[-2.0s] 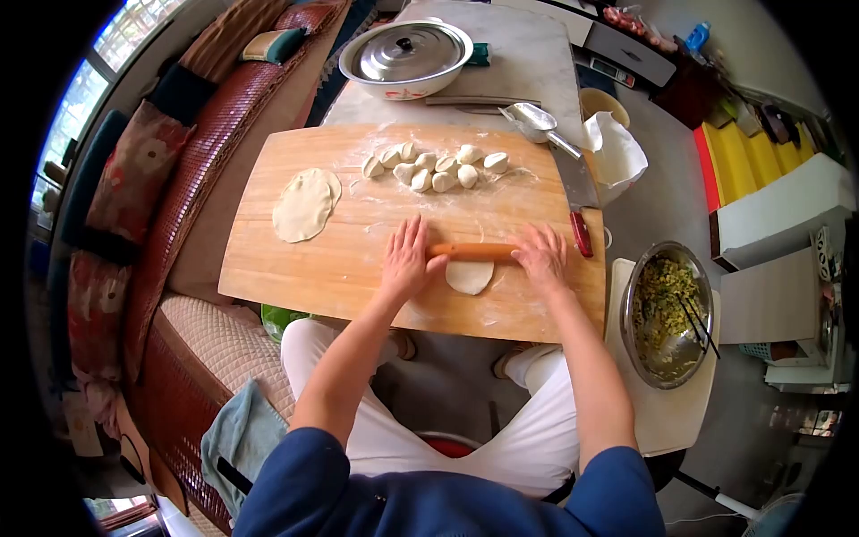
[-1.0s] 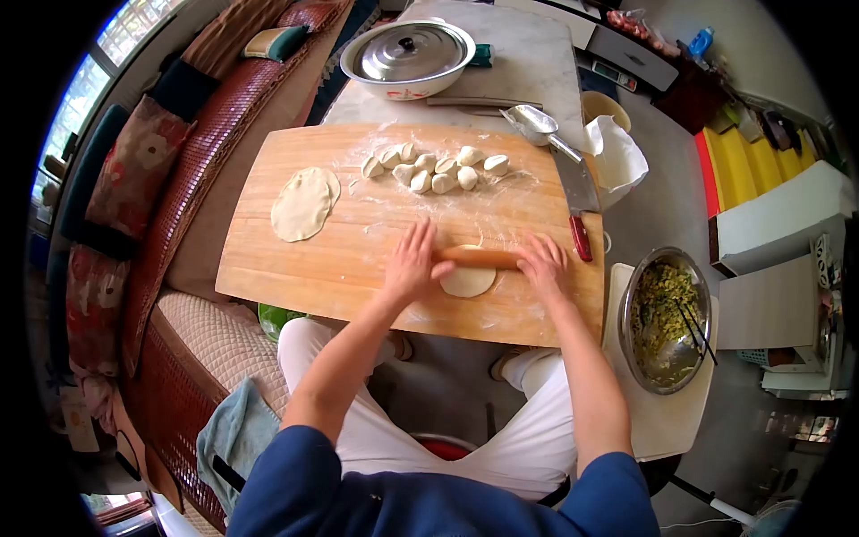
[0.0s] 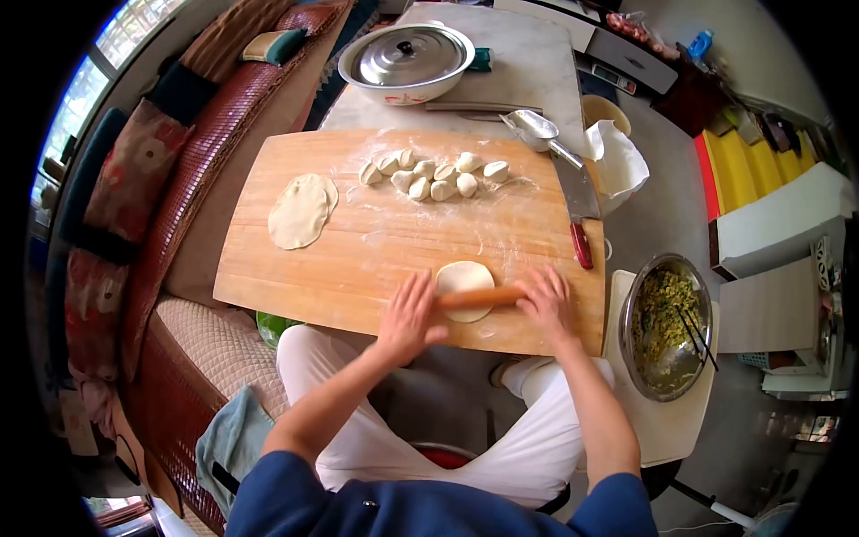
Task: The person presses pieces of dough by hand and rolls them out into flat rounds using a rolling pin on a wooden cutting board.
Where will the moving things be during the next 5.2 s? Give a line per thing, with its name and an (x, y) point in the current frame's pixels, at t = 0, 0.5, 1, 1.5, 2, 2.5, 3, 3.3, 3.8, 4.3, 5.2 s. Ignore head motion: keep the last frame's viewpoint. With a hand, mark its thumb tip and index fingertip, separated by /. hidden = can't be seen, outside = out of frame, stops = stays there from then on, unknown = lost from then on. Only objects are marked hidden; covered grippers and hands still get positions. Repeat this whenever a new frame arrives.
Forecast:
wooden rolling pin: (478, 297) (479, 300) (523, 233) (533, 235) (546, 225) (543, 228) (543, 231) (541, 229) (540, 226) (514, 260) (471, 255)
flat dough round: (464, 290) (464, 292) (457, 287) (463, 256) (486, 221) (399, 245) (441, 270) (426, 256) (382, 213) (462, 290) (456, 285)
left hand: (448, 332)/(433, 280) (452, 343)/(439, 289) (439, 283)/(423, 240) (477, 251)/(470, 239) (521, 239)/(520, 212) (442, 258)/(431, 224) (426, 270)/(414, 252) (414, 246)/(409, 240) (398, 212)/(375, 192) (447, 289)/(427, 247) (431, 244)/(413, 212)
right hand: (517, 301)/(516, 285) (516, 300)/(514, 280) (551, 275)/(561, 259) (558, 280)/(571, 266) (564, 277)/(576, 267) (561, 276)/(574, 267) (560, 275)/(572, 266) (561, 275)/(573, 266) (560, 277)/(573, 268) (546, 296)/(555, 281) (511, 263)/(512, 246)

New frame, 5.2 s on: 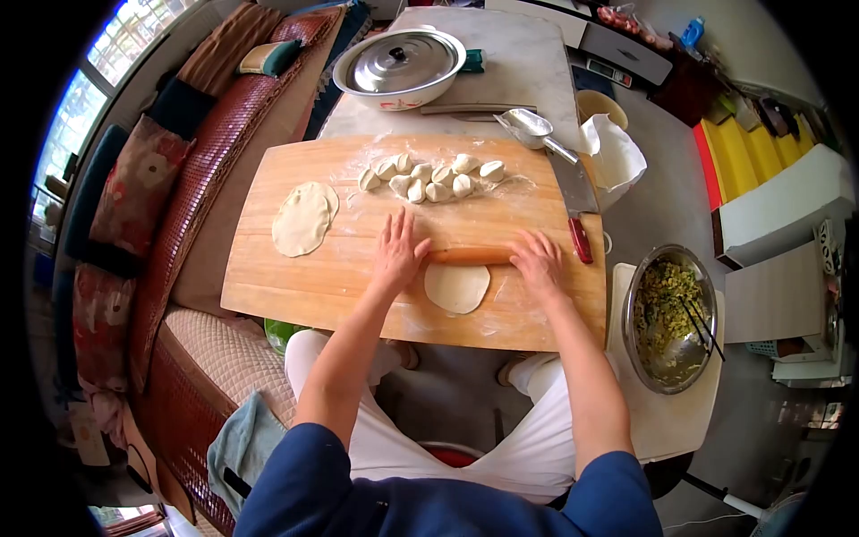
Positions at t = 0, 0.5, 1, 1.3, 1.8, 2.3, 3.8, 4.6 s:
wooden rolling pin: (470, 255) (470, 255) (468, 260) (453, 260) (448, 254) (440, 244) (548, 225) (472, 277)
flat dough round: (456, 285) (454, 284) (449, 283) (441, 285) (434, 283) (426, 277) (513, 277) (446, 287)
left hand: (431, 246)/(411, 215) (433, 250)/(413, 217) (434, 258)/(412, 225) (409, 249)/(386, 222) (408, 245)/(385, 217) (391, 227)/(366, 208) (539, 290)/(522, 249) (434, 304)/(415, 263)
right hand: (510, 260)/(511, 244) (514, 261)/(511, 243) (513, 263)/(511, 246) (497, 258)/(493, 241) (491, 249)/(486, 234) (484, 238)/(480, 221) (570, 278)/(577, 272) (514, 274)/(518, 257)

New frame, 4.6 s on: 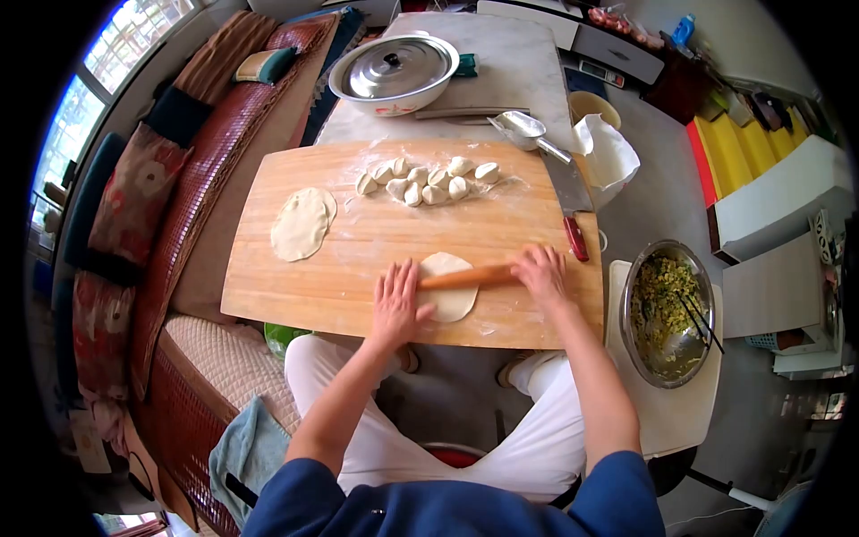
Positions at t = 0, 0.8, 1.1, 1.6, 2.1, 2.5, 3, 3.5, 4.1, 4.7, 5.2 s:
wooden rolling pin: (470, 277) (469, 295) (450, 246) (447, 241) (522, 233) (487, 300) (486, 298) (480, 287) (508, 226) (479, 253) (474, 248)
flat dough round: (444, 287) (436, 284) (430, 278) (426, 274) (431, 272) (454, 288) (448, 283) (443, 274) (443, 265) (446, 274) (443, 267)
left hand: (432, 304)/(413, 264) (433, 323)/(418, 278) (409, 247)/(383, 218) (398, 227)/(373, 209) (450, 268)/(425, 240) (449, 337)/(443, 289) (456, 345)/(440, 293) (450, 321)/(434, 273) (465, 274)/(447, 237) (450, 264)/(428, 225) (439, 249)/(418, 214)
right hand: (511, 273)/(514, 256) (513, 293)/(512, 275) (493, 248)/(491, 230) (490, 242)/(489, 223) (555, 278)/(562, 263) (532, 308)/(538, 293) (528, 303)/(523, 286) (520, 291)/(518, 273) (542, 264)/(548, 246) (522, 259)/(521, 240) (512, 257)/(511, 234)

